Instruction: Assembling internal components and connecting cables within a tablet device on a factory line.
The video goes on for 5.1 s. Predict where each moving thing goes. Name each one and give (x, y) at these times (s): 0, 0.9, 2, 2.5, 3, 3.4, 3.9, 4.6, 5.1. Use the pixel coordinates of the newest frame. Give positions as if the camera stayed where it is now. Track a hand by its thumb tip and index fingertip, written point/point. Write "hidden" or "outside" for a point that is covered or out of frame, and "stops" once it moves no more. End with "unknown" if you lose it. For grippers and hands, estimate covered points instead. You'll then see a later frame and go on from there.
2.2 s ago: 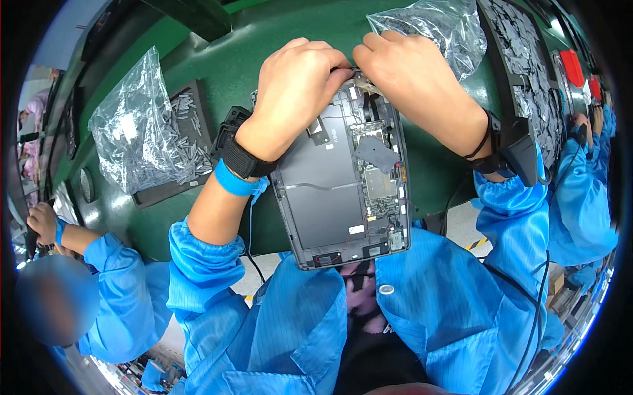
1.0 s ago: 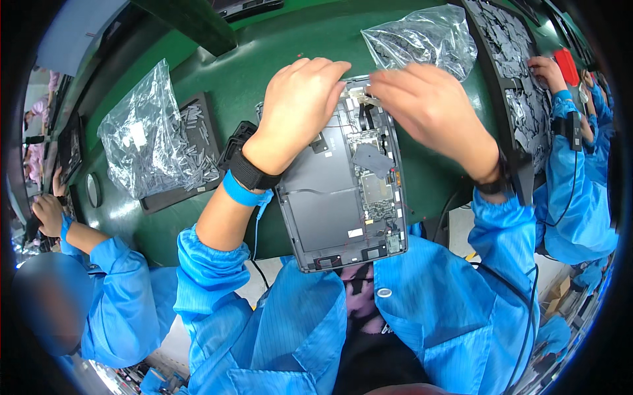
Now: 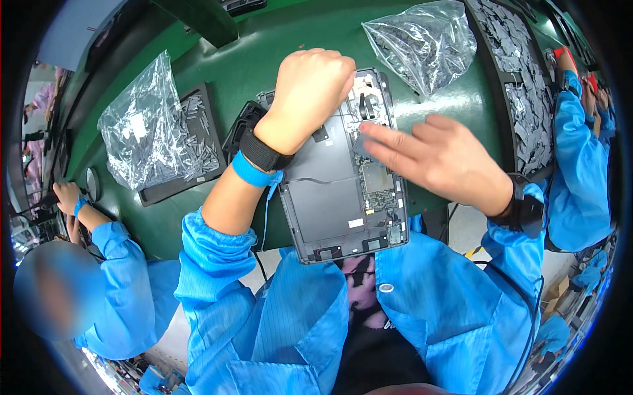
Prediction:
open tablet chassis: (340, 170) (342, 173) (340, 167) (345, 164) (342, 168) (335, 168) (331, 117) outside outside
flat gray cover plate: (364, 146) (364, 142) (364, 82) (367, 80) (369, 81) (365, 81) (365, 81) hidden hidden
left hand: (346, 76)/(342, 73) (348, 76)/(344, 73) (343, 79)/(347, 74) (343, 78)/(346, 69) (343, 79)/(345, 70) (273, 182)/(261, 145) (274, 108)/(303, 101) (337, 145)/(336, 124) (338, 146)/(338, 122)
right hand: (408, 156)/(384, 140) (404, 153)/(383, 138) (390, 115)/(379, 91) (382, 112)/(372, 87) (384, 120)/(365, 93) (404, 166)/(410, 119) (420, 122)/(414, 87) outside outside

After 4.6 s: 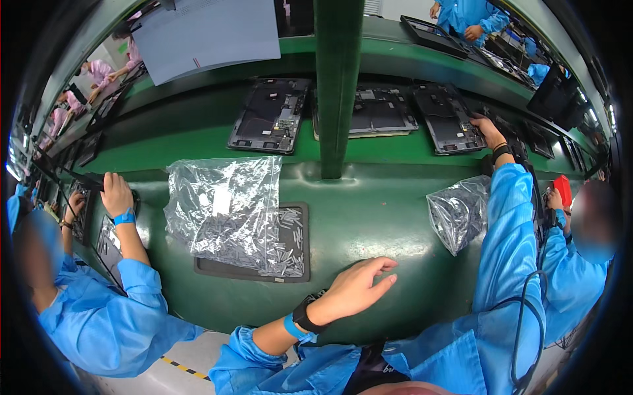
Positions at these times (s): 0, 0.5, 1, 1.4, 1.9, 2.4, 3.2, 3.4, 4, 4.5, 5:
open tablet chassis: (447, 118) (404, 173) stops
open tablet chassis: (368, 111) (370, 109) (365, 115) (432, 182) (382, 284) (384, 297) (387, 298) stops
flat gray cover plate: hidden hidden hidden (412, 120) (412, 120) (423, 242) hidden hidden (407, 280) stops
left hand: (394, 280)/(393, 263) (396, 280)/(397, 263) (392, 255)/(395, 240) (385, 182)/(394, 182) (355, 252)/(361, 252) (361, 288)/(354, 265) (284, 225)/(287, 218) (278, 223)/(279, 219) (376, 261)/(377, 256) (386, 260)/(391, 249) (386, 264)/(390, 254)
right hand: (470, 118)/(465, 116) (397, 110)/(410, 110) (409, 108)/(406, 108) (464, 208)/(464, 194) (465, 267)/(470, 245) (420, 250)/(426, 232) (435, 257)/(432, 244) (432, 264)/(421, 248) (454, 226)/(452, 223) (441, 228)/(443, 227) (435, 238)/(435, 234)

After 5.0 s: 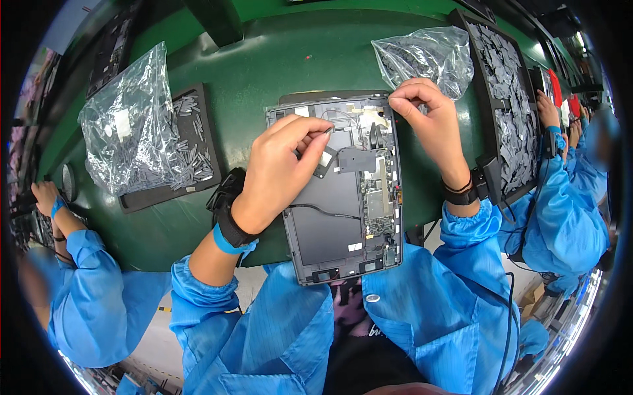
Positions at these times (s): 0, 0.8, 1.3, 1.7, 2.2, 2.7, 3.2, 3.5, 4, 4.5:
small gray button strip: (336, 129) (334, 123) (328, 124) (352, 127) (379, 117) (347, 95) (364, 95) stops
left hand: (323, 140)/(326, 126) (319, 136)/(324, 121) (320, 134)/(323, 113) (340, 138)/(336, 107) (366, 130)/(366, 108) (342, 100)/(337, 91) (350, 100)/(351, 94) (352, 101)/(353, 96) (358, 104)/(358, 98) (354, 102)/(352, 96)
right hand: (392, 100)/(392, 95) (387, 114)/(381, 96) (387, 110)/(382, 93) (377, 123)/(372, 111) (394, 116)/(380, 110) (419, 81)/(409, 69) (386, 107)/(384, 101) (388, 111)/(386, 103) (382, 104)/(388, 99) (384, 112)/(386, 107)

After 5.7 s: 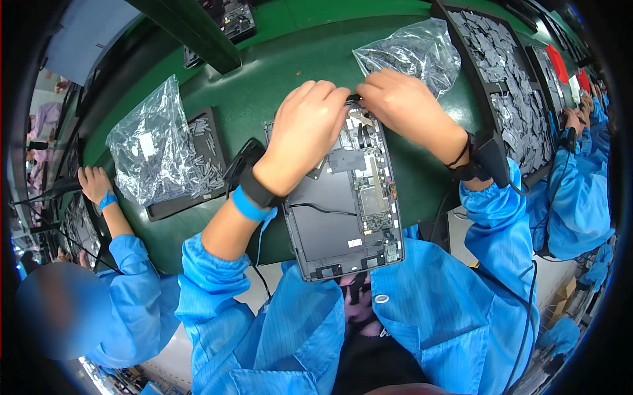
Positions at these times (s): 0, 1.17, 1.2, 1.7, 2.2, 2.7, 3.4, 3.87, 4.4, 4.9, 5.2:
open tablet chassis: (341, 190) (353, 184) (353, 183) (353, 184) (344, 181) (336, 188) (290, 31) (208, 2) (186, 22) (180, 35) (180, 35)
flat gray cover plate: (347, 160) (365, 109) (365, 108) (364, 108) (363, 107) (365, 108) (365, 108) hidden hidden hidden hidden
left hand: (342, 114)/(341, 104) (338, 102)/(339, 95) (337, 103)/(338, 95) (342, 109)/(343, 102) (342, 107)/(344, 101) (293, 203)/(286, 172) (305, 132)/(312, 115) (329, 157)/(333, 140) (333, 161)/(340, 149) (333, 170)/(340, 156) (321, 151)/(329, 138)
right hand: (371, 103)/(372, 99) (377, 142)/(371, 128) (376, 139)/(371, 126) (373, 144)/(366, 128) (381, 152)/(368, 124) (396, 202)/(408, 154) (403, 27)/(388, 19) outside (242, 7)/(242, 13) outside outside

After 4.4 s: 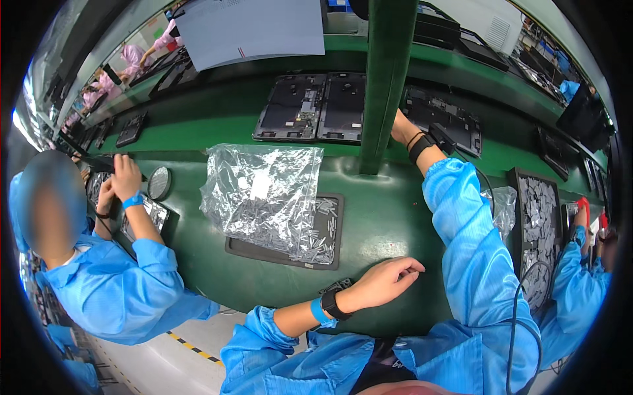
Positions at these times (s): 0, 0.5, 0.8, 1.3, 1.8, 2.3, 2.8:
open tablet chassis: (443, 118) (440, 118) (431, 118) (448, 138) (460, 218) (404, 288) (398, 287)
left hand: (415, 276)/(421, 269) (413, 283)/(419, 274) (410, 267)/(416, 259) (435, 198)/(438, 198) (428, 208)/(433, 212) (366, 291)/(371, 282) (340, 273)/(339, 267)
right hand: (376, 107)/(371, 109) (471, 127)/(481, 129) (470, 133)/(476, 135) (481, 153)/(479, 149) (509, 252)/(511, 236) (479, 240)/(478, 236) (460, 223)/(460, 220)

